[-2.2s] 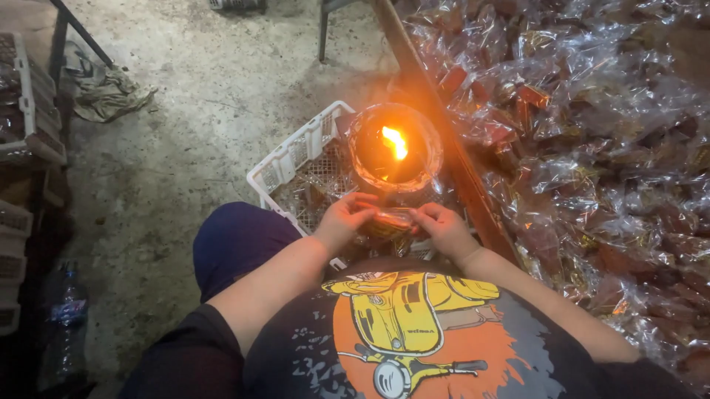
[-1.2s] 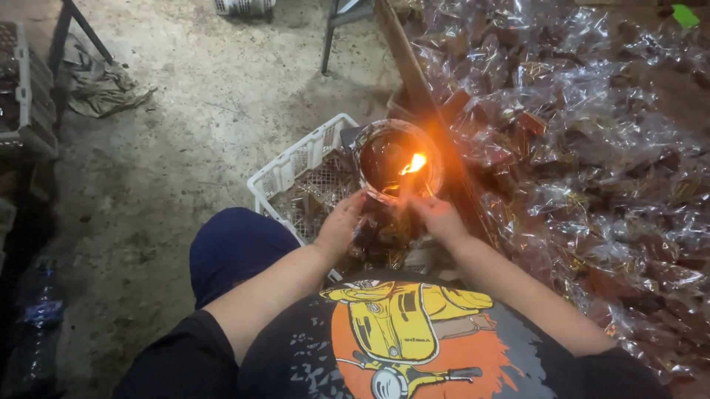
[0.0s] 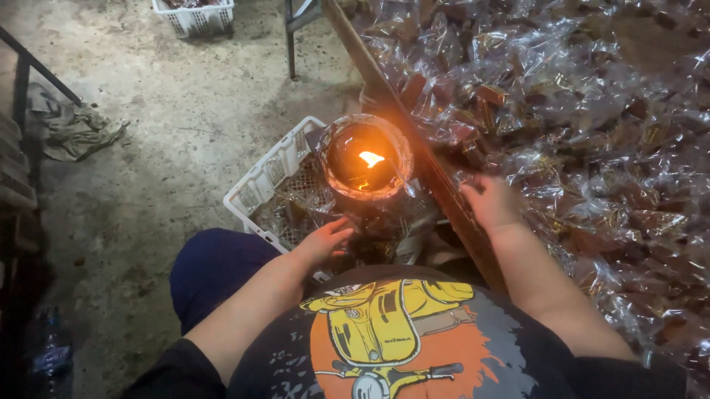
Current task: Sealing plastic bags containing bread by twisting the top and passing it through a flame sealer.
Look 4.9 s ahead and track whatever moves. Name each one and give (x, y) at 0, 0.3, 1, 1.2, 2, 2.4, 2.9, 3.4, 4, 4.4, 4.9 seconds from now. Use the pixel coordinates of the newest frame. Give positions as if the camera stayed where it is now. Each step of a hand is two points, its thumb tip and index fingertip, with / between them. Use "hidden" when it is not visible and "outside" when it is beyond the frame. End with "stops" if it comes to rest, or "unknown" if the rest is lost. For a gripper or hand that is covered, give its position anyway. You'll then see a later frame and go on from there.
clear plastic bag of bread: (479, 177) (452, 181) (375, 227) (371, 227) (376, 226) (369, 227) (377, 235) (357, 229) (378, 218) (375, 228) hidden
left hand: (354, 229)/(345, 219) (355, 216)/(368, 231) (354, 224)/(353, 218) (358, 226)/(351, 207) (360, 232)/(350, 200) (348, 213)/(345, 216) (374, 256)/(374, 235) (333, 202)/(339, 194) (366, 230)/(369, 240) (366, 230)/(363, 214) (356, 231)/(346, 226)
right hand: (463, 188)/(475, 184) (458, 171)/(453, 183) (397, 206)/(398, 192) (388, 222)/(395, 218) (414, 205)/(436, 171) (387, 219)/(393, 224) (372, 211)/(373, 202) (363, 225)/(366, 232) (387, 188)/(391, 202) (378, 218)/(381, 230) (478, 179)/(503, 160)

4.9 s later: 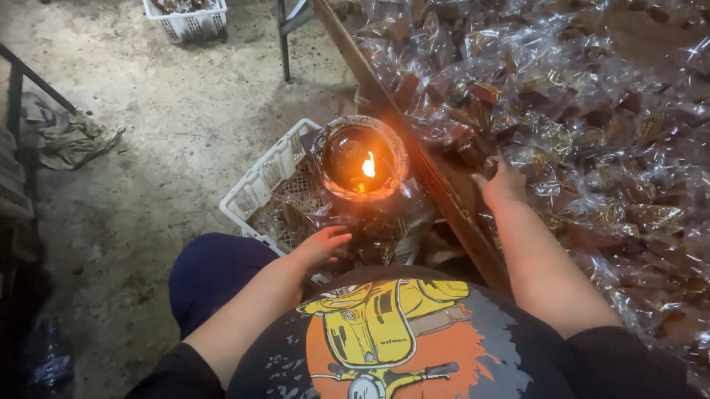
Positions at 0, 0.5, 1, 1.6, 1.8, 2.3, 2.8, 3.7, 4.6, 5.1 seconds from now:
clear plastic bag of bread: (491, 168) (398, 223) (371, 232) (369, 235) (366, 234) (368, 241) (362, 219) (371, 234) hidden hidden
bunch of bagged bread: hidden hidden hidden hidden hidden hidden hidden hidden (684, 227) (611, 175)
left hand: (353, 232)/(344, 227) (360, 231)/(357, 209) (362, 235)/(354, 217) (360, 222)/(356, 219) (352, 223)/(347, 214) (376, 254)/(374, 238) (337, 212)/(334, 194) (364, 236)/(363, 226) (342, 238)/(323, 232) (350, 241)/(346, 238)
right hand: (473, 177)/(499, 158) (392, 209)/(380, 205) (374, 233)/(381, 208) (370, 242)/(378, 225) (382, 217)/(386, 221) (360, 229)/(357, 232) (379, 210)/(381, 210) (379, 213)/(378, 229) (681, 211)/(698, 232) (601, 177)/(618, 187)

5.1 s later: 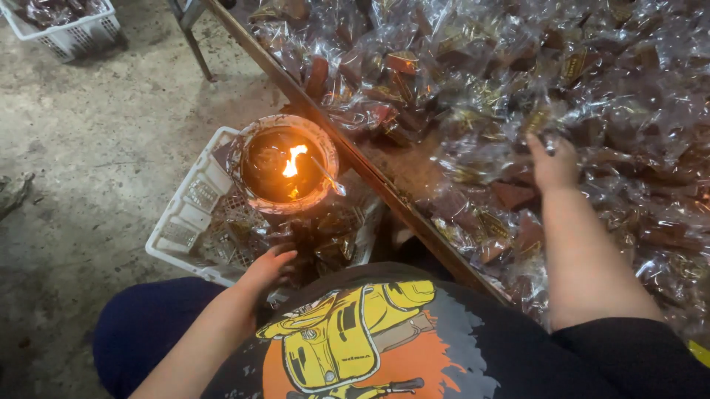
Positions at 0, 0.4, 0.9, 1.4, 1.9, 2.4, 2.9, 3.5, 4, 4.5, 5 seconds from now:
bunch of bagged bread: (540, 127) (466, 121) (449, 131) hidden hidden hidden hidden hidden hidden hidden hidden
brown piece of bread: hidden hidden hidden (497, 177) (407, 229) (532, 105) hidden hidden hidden hidden hidden
clear plastic bag of bread: hidden hidden hidden hidden hidden hidden (438, 191) (323, 250) (318, 243) (311, 244) (320, 241)
left hand: (296, 251)/(293, 247) (298, 250)/(284, 248) (297, 250)/(284, 255) (295, 252)/(288, 252) (297, 250)/(284, 250) (297, 247)/(289, 245) (301, 249)/(293, 243) (321, 277)/(323, 226) (305, 263)/(304, 235) (303, 252)/(300, 224) (297, 246)/(296, 241)
right hand: (530, 133)/(550, 137) (468, 126)/(484, 121) (470, 138)/(473, 123) (476, 184)/(488, 170) (417, 233)/(399, 213) (550, 110)/(553, 83) (433, 188)/(438, 183) (339, 244)/(340, 244) (324, 238)/(324, 228) (315, 236)/(317, 235) (346, 204)/(347, 183)

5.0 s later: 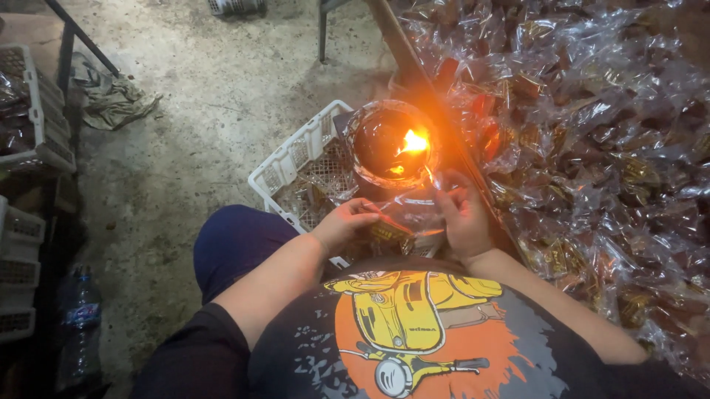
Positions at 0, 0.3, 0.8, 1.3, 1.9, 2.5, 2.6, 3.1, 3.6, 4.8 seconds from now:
clear plastic bag of bread: (404, 219) (395, 227) (399, 223) (384, 210) (393, 207) hidden hidden hidden hidden hidden
clear plastic bag of bread: hidden hidden hidden hidden hidden (499, 160) (494, 164) (390, 234) (394, 220) (390, 224)
left hand: (381, 217)/(378, 213) (380, 218)/(377, 218) (400, 246)/(395, 226) (371, 196)/(375, 188) (390, 214)/(387, 225) (375, 217)/(362, 208) (375, 218)/(366, 213) (375, 207)/(392, 216) (381, 231)/(376, 193) (377, 211)/(373, 199)
right hand: (443, 193)/(449, 175) (404, 212)/(406, 217) (417, 186)/(411, 183) (383, 217)/(386, 221) (385, 191)/(392, 201) (497, 154)/(531, 136) (491, 160)/(498, 163) (410, 223)/(406, 215) (393, 228)/(405, 222) (403, 212)/(408, 221)

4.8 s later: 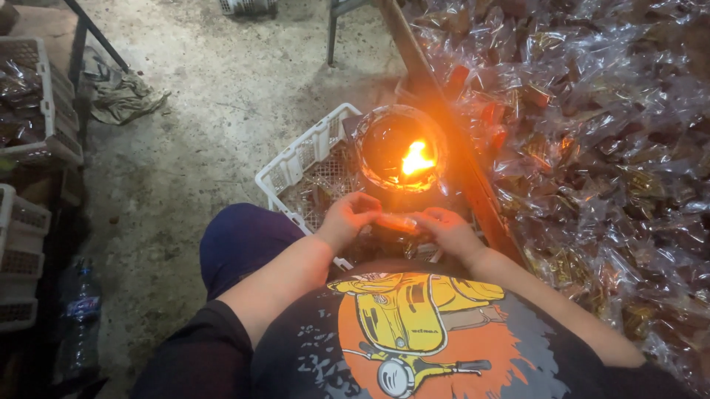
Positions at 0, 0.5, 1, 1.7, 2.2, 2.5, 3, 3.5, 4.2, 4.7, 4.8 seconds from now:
clear plastic bag of bread: (396, 226) (394, 231) (398, 207) (394, 224) hidden hidden hidden hidden hidden hidden hidden
clear plastic bag of bread: hidden hidden hidden hidden (504, 175) (502, 176) (501, 169) (527, 170) (554, 158) (422, 209) (419, 206)
left hand: (383, 213)/(379, 202) (403, 253)/(398, 231) (374, 198)/(376, 185) (390, 225)/(393, 199) (374, 221)/(363, 209) (367, 230)/(359, 218) (355, 234)/(347, 222) (347, 240)/(336, 228) (423, 215)/(406, 192) (419, 215)/(408, 204) (414, 212)/(399, 195)
right hand: (409, 215)/(413, 224) (393, 220)/(391, 230) (411, 184)/(415, 190) (398, 224)/(407, 242) (495, 188)/(508, 170) (491, 183)/(499, 170) (501, 180)/(513, 161) (512, 173)/(520, 161) (537, 158)/(553, 155) (443, 190)/(444, 195) (448, 182)/(443, 181)

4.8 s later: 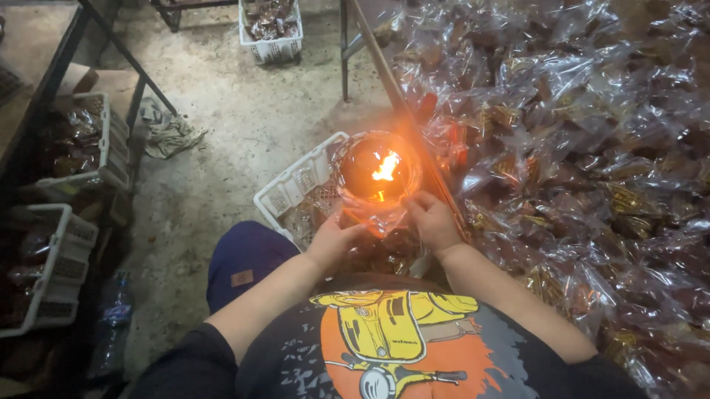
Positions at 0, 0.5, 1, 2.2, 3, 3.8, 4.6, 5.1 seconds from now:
clear plastic bag of bread: (379, 219) (380, 226) (378, 231) (397, 223) hidden hidden hidden hidden
clear plastic bag of bread: hidden hidden hidden hidden (460, 173) (407, 217) (374, 235) (374, 232)
left hand: (371, 225)/(361, 210) (366, 214)/(363, 217) (381, 231)/(365, 211) (404, 215)/(401, 222) (361, 239)/(348, 223) (370, 234)/(366, 214) (367, 234)/(361, 222) (359, 235)/(361, 209)
right hand: (408, 198)/(405, 197) (387, 212)/(396, 188) (387, 212)/(389, 220) (397, 198)/(394, 207) (440, 178)/(454, 163) (401, 206)/(410, 193) (371, 222)/(376, 197) (382, 219)/(386, 226)

